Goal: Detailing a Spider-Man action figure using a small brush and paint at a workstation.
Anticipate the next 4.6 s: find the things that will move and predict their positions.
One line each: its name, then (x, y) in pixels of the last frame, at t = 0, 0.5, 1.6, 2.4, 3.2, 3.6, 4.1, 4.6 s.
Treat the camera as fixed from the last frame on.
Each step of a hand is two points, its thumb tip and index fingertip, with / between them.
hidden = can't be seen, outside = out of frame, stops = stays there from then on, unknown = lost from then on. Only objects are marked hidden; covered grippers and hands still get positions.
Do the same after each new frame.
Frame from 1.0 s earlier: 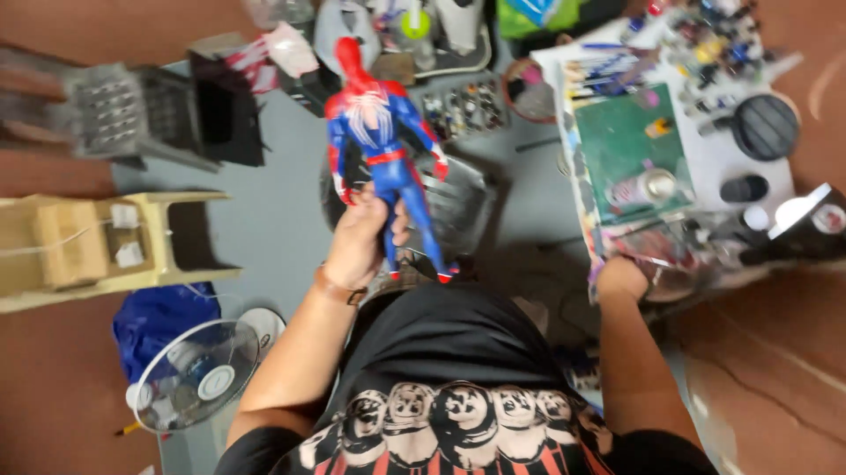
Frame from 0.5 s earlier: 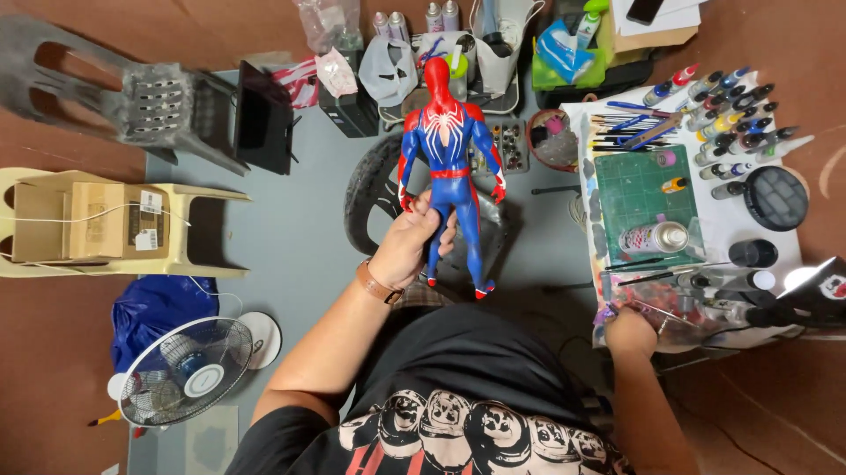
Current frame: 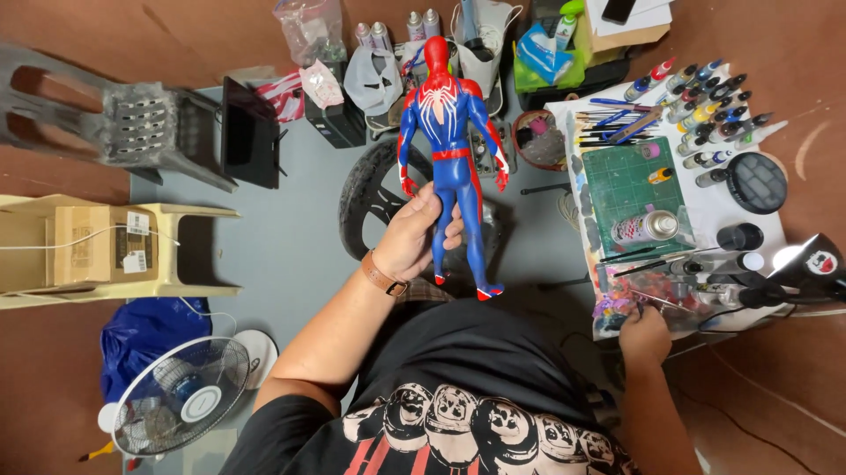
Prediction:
Spider-Man action figure: (451, 153) (396, 118) (316, 105) (347, 133) (380, 149) (396, 146) (386, 139) (384, 140)
thin black detailing tool: (640, 310) (642, 311) (552, 338) (453, 253) (397, 233) (416, 225) (411, 215) (407, 212)
left hand: (437, 197)/(458, 186) (380, 162)/(400, 153) (303, 151)/(321, 144) (329, 175)/(352, 170) (361, 183)/(367, 204) (372, 190)/(381, 185) (367, 172)/(378, 186) (372, 170)/(374, 187)
right hand: (636, 312)/(639, 316) (641, 308)/(643, 316) (544, 330)/(551, 343) (439, 245)/(427, 241) (371, 228)/(387, 235) (392, 222)/(407, 228) (388, 215)/(403, 215) (385, 214)/(400, 207)

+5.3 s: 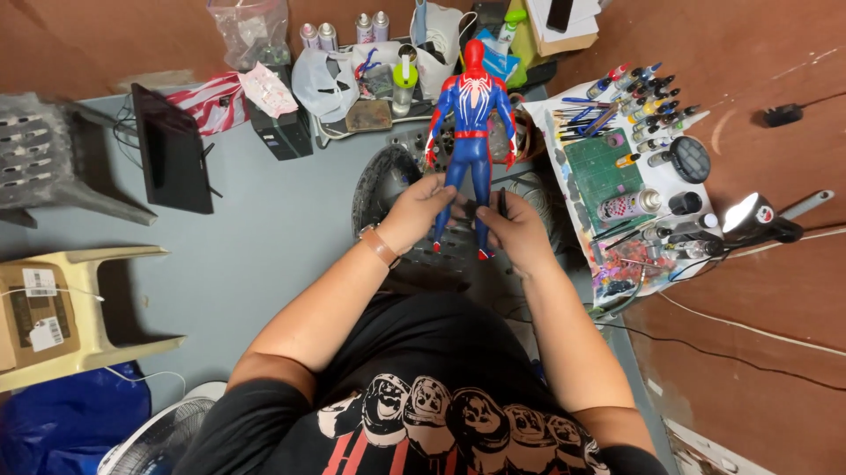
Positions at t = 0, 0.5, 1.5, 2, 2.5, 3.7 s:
Spider-Man action figure: (471, 136) (464, 119) (425, 102) (443, 164) (465, 185) (514, 173)
thin black detailing tool: (502, 205) (490, 214) (538, 267) (588, 256) hidden (601, 170)
left hand: (452, 190)/(461, 184) (451, 182)/(463, 180) (424, 162)/(428, 156) (434, 213)/(437, 209) (467, 236)/(467, 227) (513, 212)/(523, 200)
right hand: (479, 210)/(484, 213) (468, 207)/(470, 216) (534, 265)/(534, 266) (582, 263)/(585, 255) (577, 173)/(581, 171) (620, 221)/(636, 224)

